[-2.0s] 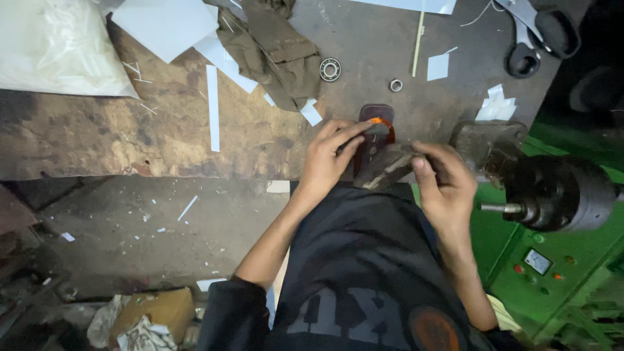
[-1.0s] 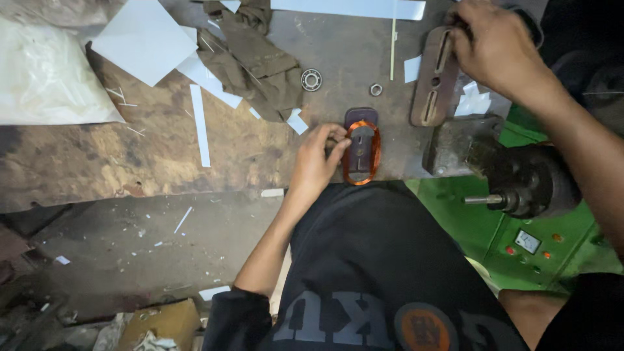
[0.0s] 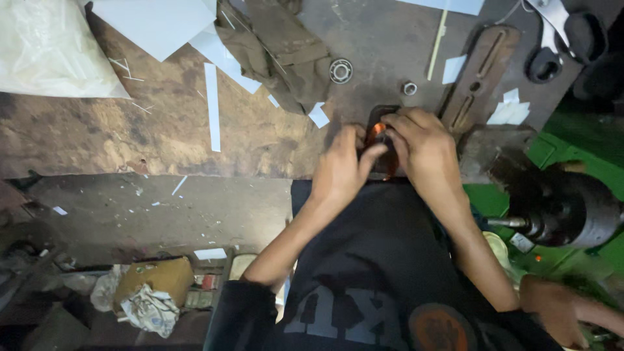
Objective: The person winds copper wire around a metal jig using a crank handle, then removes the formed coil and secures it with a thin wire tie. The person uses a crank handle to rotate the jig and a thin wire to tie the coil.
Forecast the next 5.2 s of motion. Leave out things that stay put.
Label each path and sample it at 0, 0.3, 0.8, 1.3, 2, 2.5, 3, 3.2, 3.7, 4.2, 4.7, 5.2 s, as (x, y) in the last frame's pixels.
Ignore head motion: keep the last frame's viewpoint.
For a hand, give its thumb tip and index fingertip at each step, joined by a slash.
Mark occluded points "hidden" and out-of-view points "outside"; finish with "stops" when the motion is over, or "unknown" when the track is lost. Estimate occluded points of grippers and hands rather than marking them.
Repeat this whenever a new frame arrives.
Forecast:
copper wire coil: (382, 144) (381, 140) (376, 134) (380, 132) (385, 132) (387, 131) (389, 128) (386, 127) (388, 126) (395, 125) (392, 127) (390, 128)
dark jig base with coil former: (382, 132) (381, 126) (378, 120) (381, 115) (382, 114) (384, 111) stops
left hand: (380, 148)/(360, 134) (377, 146)/(357, 140) (373, 145)/(362, 127) (378, 140)/(374, 118) (373, 144)/(376, 112) (373, 143)/(378, 111) (375, 139)/(379, 107) (376, 138)/(376, 108) (375, 140)/(381, 108) (376, 141)/(386, 102) (380, 135)/(384, 107) (379, 137)/(382, 109)
right hand: (391, 132)/(388, 115) (388, 130)/(385, 116) (387, 134)/(383, 114) (390, 134)/(391, 115) (392, 137)/(395, 119) (391, 133)/(395, 114) stops

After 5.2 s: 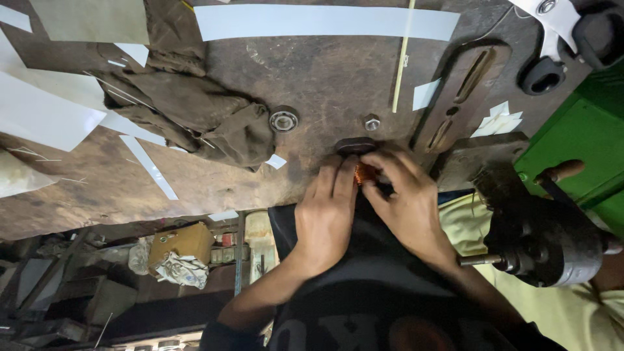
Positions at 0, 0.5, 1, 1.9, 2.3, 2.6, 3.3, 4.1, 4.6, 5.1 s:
copper wire coil: (363, 175) (362, 171) (357, 174) (370, 171) (365, 169) (367, 169) (360, 171) (376, 165) (364, 165) (360, 164)
left hand: (351, 184)/(350, 155) (346, 187)/(351, 152) (347, 187)/(347, 153) (351, 186)/(362, 151) (351, 179)/(354, 147) (352, 182)/(358, 147) (355, 178)/(355, 149) (357, 177)/(372, 152) (358, 179)/(348, 142) (357, 176)/(348, 144)
right hand: (367, 181)/(369, 156) (368, 178)/(368, 153) (364, 180)/(364, 152) (369, 174)/(374, 155) (368, 173)/(374, 151) (370, 175)/(372, 150) (368, 174)/(368, 149) (376, 166)/(383, 151) (370, 177)/(381, 131) (364, 177)/(370, 133)

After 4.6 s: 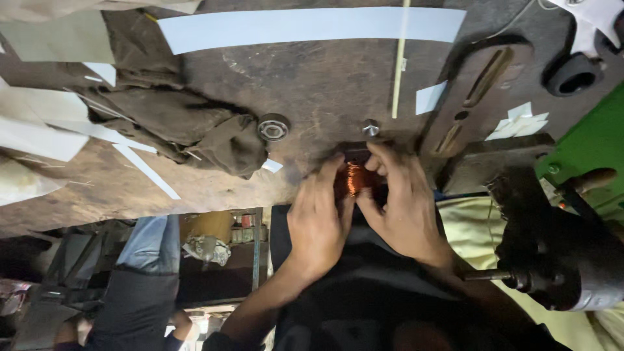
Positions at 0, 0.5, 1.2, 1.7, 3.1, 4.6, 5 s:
copper wire coil: (356, 179) (351, 179) (334, 184) (331, 184) (358, 180) (366, 190) (358, 181)
dark jig base with coil former: (355, 154) (351, 155) (360, 148) (366, 142) (358, 156) stops
left hand: (350, 192)/(337, 157) (349, 190)/(337, 159) (334, 186)/(323, 160) (334, 190)/(319, 162) (350, 193)/(346, 166) (360, 204)/(356, 186) (353, 192)/(347, 153)
right hand: (364, 190)/(373, 145) (357, 190)/(361, 148) (342, 178)/(333, 140) (340, 181)/(326, 145) (370, 185)/(379, 165) (369, 194)/(375, 181) (368, 190)/(367, 156)

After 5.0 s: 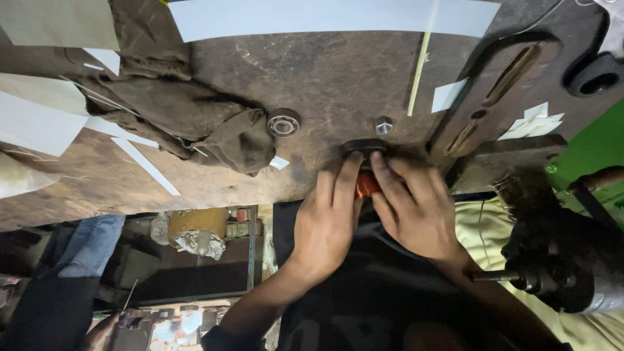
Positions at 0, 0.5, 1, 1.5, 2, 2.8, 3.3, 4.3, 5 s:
copper wire coil: (366, 185) (370, 189) (372, 186) (372, 185) (368, 196) (365, 214) (366, 215) (363, 203) (368, 199)
long brown slotted jig plate: (485, 104) (485, 104) (485, 104) (485, 104) (504, 90) (507, 130) (500, 124) stops
small white paper piece: (448, 96) (448, 96) (448, 96) (448, 96) (448, 96) (448, 96) (405, 119) (412, 133) (389, 170)
left hand: (359, 196)/(355, 156) (365, 193)/(367, 161) (364, 194)/(364, 159) (363, 197)/(360, 179) (354, 201)/(361, 179) (355, 214)/(356, 199) (353, 216)/(357, 201) (353, 208)/(357, 188) (356, 201)/(363, 185)
right hand: (376, 194)/(376, 160) (378, 191)/(386, 165) (383, 192)/(394, 165) (385, 196)/(402, 163) (452, 130)/(455, 102) (445, 166)/(487, 129) (409, 158)/(433, 133) (409, 157)/(420, 146) (398, 175)/(403, 162)

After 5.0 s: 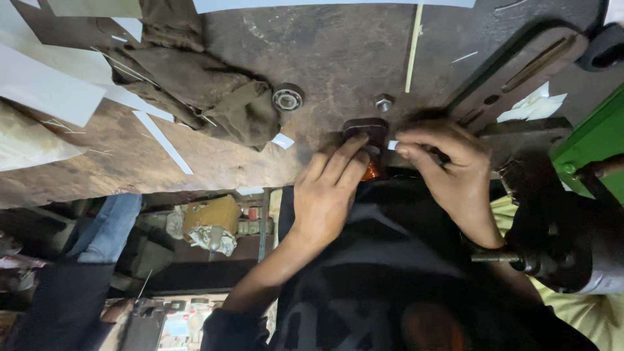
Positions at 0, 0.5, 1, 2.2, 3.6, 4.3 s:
copper wire coil: (371, 171) (371, 173) (378, 171) (379, 169) (383, 171) (386, 158)
small white paper piece: (394, 145) (382, 137) (386, 151) (385, 152) (386, 148) (384, 155)
left hand: (358, 174)/(365, 156) (361, 171)/(366, 154) (363, 176)/(370, 156) (360, 181)/(372, 154) (368, 177)/(377, 152) (363, 172)/(383, 132)
right hand: (402, 147)/(407, 132) (394, 140)/(393, 129) (396, 147)/(396, 138) (401, 150)/(398, 140) (402, 144)/(399, 135) (401, 153)/(399, 145)

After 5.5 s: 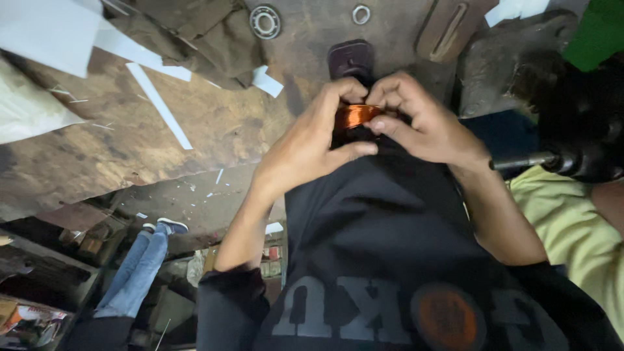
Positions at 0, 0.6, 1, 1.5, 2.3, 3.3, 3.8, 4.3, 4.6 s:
copper wire coil: (358, 116) (363, 135) (365, 149) (375, 162) (391, 152) (408, 118) (407, 114) (403, 111) (393, 114)
left hand: (370, 143)/(360, 92) (351, 117)/(351, 103) (354, 125)/(351, 114) (356, 140)/(352, 124) (381, 139)/(373, 125) (376, 176)/(390, 155) (374, 157)/(382, 149) (375, 153)/(375, 145) (371, 164)/(367, 152)
right hand: (373, 125)/(372, 98) (379, 113)/(385, 106) (406, 159)/(408, 146) (399, 180)/(404, 165) (394, 176)/(388, 158) (420, 153)/(415, 143) (405, 182)/(396, 158) (389, 170)/(398, 150) (382, 170)/(388, 155)

